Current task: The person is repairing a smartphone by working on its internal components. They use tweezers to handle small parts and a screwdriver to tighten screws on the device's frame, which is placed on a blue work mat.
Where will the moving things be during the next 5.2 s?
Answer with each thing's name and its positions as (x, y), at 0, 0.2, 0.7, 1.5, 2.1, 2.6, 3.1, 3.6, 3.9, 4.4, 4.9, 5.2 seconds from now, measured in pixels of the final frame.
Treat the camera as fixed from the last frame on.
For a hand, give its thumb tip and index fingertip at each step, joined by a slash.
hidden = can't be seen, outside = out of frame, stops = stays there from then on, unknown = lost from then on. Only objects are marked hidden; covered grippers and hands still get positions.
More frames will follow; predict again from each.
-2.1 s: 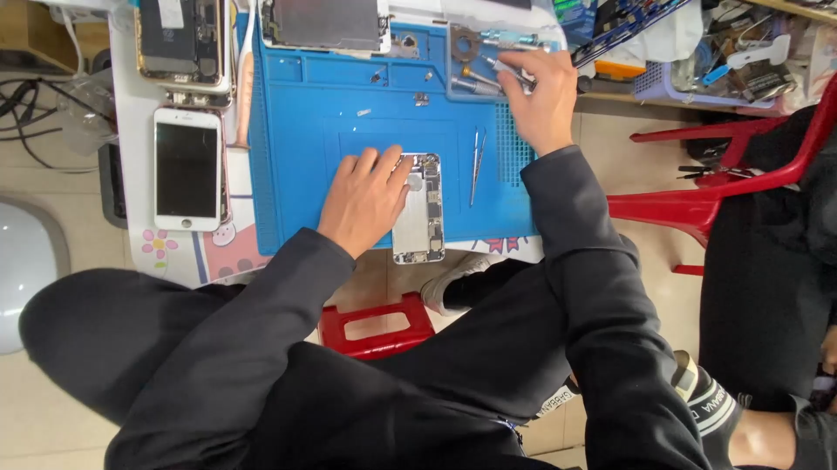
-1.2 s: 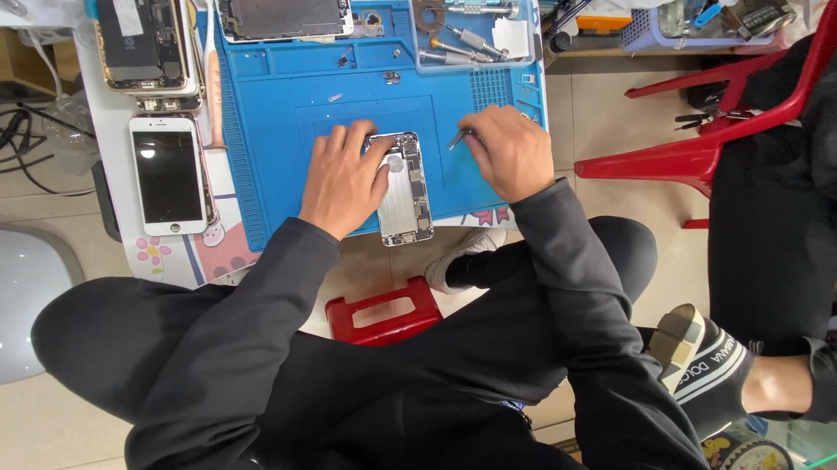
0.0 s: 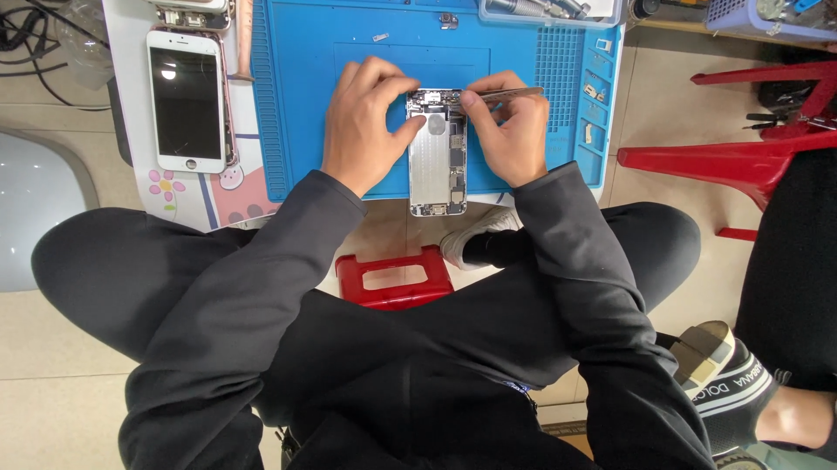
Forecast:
metal tweezers: (500, 94) (487, 95) (484, 94) (486, 94) (510, 88) (506, 116) (509, 122) (489, 120) (500, 118) (480, 116) (603, 70) (505, 100)
left hand: (424, 116)/(415, 87) (424, 116)/(415, 87) (425, 117)/(417, 92) (421, 113)/(418, 102) (428, 109)/(429, 109) (424, 114)/(424, 116) (420, 121)/(421, 122) (416, 116)/(421, 114) stops
right hand: (467, 98)/(465, 93) (457, 95)/(456, 102) (453, 96)/(452, 100) (449, 98)/(449, 104) (478, 88)/(467, 93) (487, 116)/(483, 108) (479, 120)/(474, 113) (472, 116)/(469, 106) (471, 111)/(465, 106) (459, 112)/(454, 106) (597, 68)/(580, 53) (497, 99)/(494, 98)

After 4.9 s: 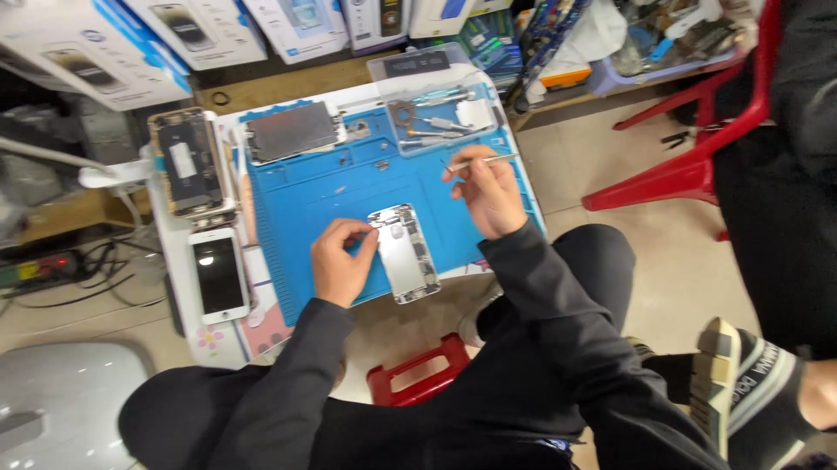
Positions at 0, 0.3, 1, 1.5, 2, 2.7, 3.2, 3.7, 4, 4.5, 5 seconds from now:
metal tweezers: (477, 162) (431, 200) (449, 195) (431, 157) (451, 203) (447, 189) (442, 206) (440, 202) (436, 213) (433, 220) (430, 217)
left hand: (375, 234)/(372, 233) (376, 231)/(372, 231) (379, 234)/(375, 235) (374, 230)/(372, 231) (372, 227)/(370, 230) (375, 235)/(372, 235) (379, 233)/(375, 235) (378, 220)/(377, 216) (376, 222)/(373, 219) (379, 229)/(377, 223) (379, 230)/(377, 224)
right hand: (475, 162)/(462, 156) (426, 201)/(426, 200) (430, 200)/(435, 208) (405, 172)/(408, 165) (442, 206)/(441, 198) (439, 199)/(445, 197) (436, 209)/(436, 203) (404, 208)/(407, 204) (397, 213)/(394, 212) (394, 219)/(393, 222) (397, 222)/(396, 223)

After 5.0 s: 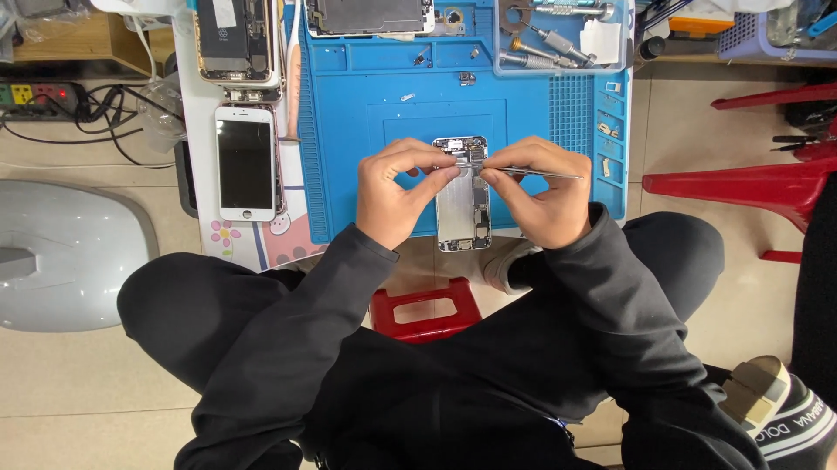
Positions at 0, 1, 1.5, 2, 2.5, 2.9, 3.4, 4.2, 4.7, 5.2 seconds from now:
metal tweezers: (530, 172) (523, 169) (517, 182) (503, 180) (511, 158) (473, 165) (465, 164) (463, 168) (479, 163) (532, 166)
left hand: (457, 168)/(457, 161) (457, 165)/(458, 153) (455, 162)/(455, 152) (454, 162)/(454, 152) (445, 173)/(427, 139) stops
right hand: (484, 166)/(484, 167) (481, 162)/(478, 163) (478, 163)/(474, 165) (475, 163)/(471, 166) (487, 146)/(484, 145) (460, 152)/(457, 151) (458, 154)/(455, 153) (457, 155)/(454, 153) (468, 148)/(464, 148) (538, 137)/(524, 145)

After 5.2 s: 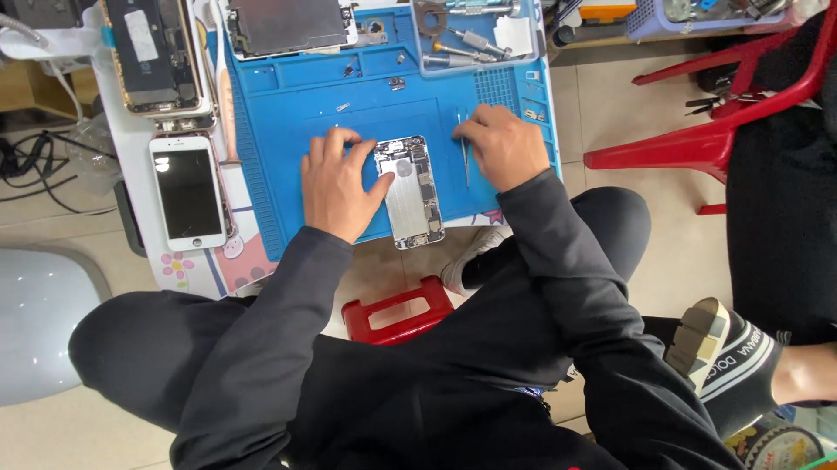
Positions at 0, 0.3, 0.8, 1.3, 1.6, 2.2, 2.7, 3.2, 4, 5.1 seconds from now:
silver precision screwdriver: (479, 42) (475, 41) (511, 30) (487, 104) (481, 101) (435, 91) (401, 113) (398, 113) (394, 119) (384, 120)
left hand: (388, 175)/(369, 148) (420, 224)/(389, 179) (420, 236)/(400, 183) (425, 229)/(395, 170) (419, 203)/(389, 153) (417, 192)/(389, 155) (416, 190)/(383, 144) (417, 186)/(382, 145) (416, 185)/(381, 148) (417, 185)/(379, 141)
right hand: (474, 127)/(463, 136) (481, 58)/(473, 43) (509, 35)/(513, 29) (471, 112)/(472, 113) (465, 106)/(467, 106) (426, 95)/(420, 94) (393, 123)/(394, 114) (390, 126)/(389, 119) (388, 129)/(389, 121) (376, 114)/(367, 107)

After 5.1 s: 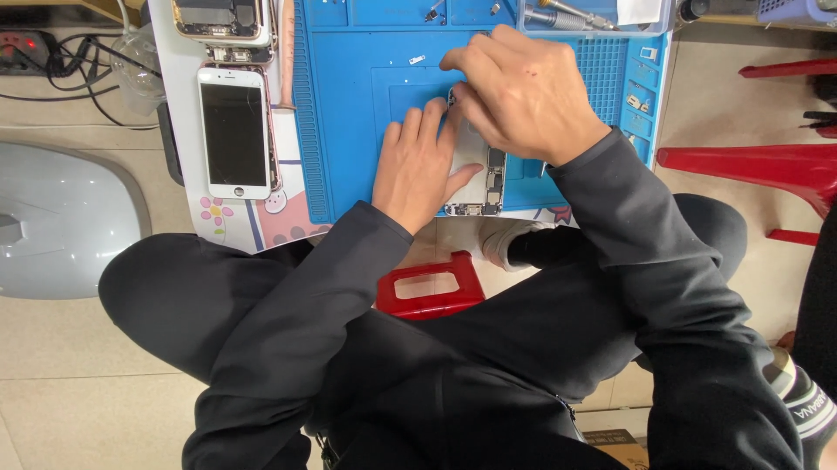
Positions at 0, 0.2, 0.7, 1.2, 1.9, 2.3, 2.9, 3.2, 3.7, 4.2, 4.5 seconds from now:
silver precision screwdriver: (472, 87) (470, 87) (529, 87) (575, 111) (586, 104) (560, 96) (546, 73) (565, 79) (567, 88) stops
left hand: (482, 162)/(452, 106) (482, 162)/(453, 104) (478, 164)/(455, 108) (490, 168)/(464, 110) (487, 165)/(456, 112) (485, 155)/(455, 111) (469, 132)/(453, 116) (464, 131)/(452, 127) (454, 131)/(444, 139) (455, 125)/(446, 130) (450, 133)/(450, 135)
right hand: (461, 76)/(452, 65) (475, 67)/(463, 60) (544, 60)/(538, 46) (563, 94)/(562, 80) (574, 99)/(575, 108) (547, 96)/(553, 108) (535, 80)/(539, 95) (547, 81)/(547, 95) (548, 87)/(546, 98) stops

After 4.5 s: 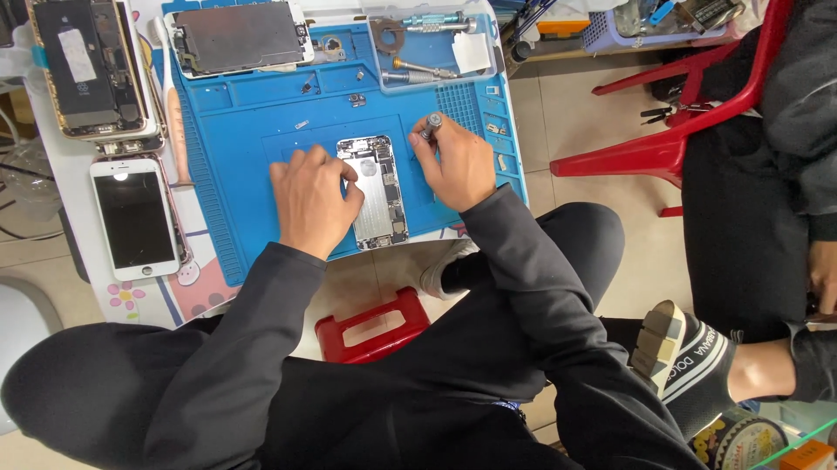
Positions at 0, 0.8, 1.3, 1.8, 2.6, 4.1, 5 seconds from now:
silver precision screwdriver: (430, 127) (435, 133) (426, 127) (429, 133) (421, 176) (414, 176) (413, 173)
left hand: (348, 183)/(349, 184) (351, 176)/(347, 184) (315, 152)/(322, 156) (336, 166)/(317, 149) (365, 202)/(333, 177) (364, 202)/(322, 160) (363, 200)/(324, 158)
right hand: (416, 131)/(418, 139) (421, 136)/(421, 138) (415, 127)/(411, 126) (434, 131)/(416, 127) (390, 183)/(395, 174) stops

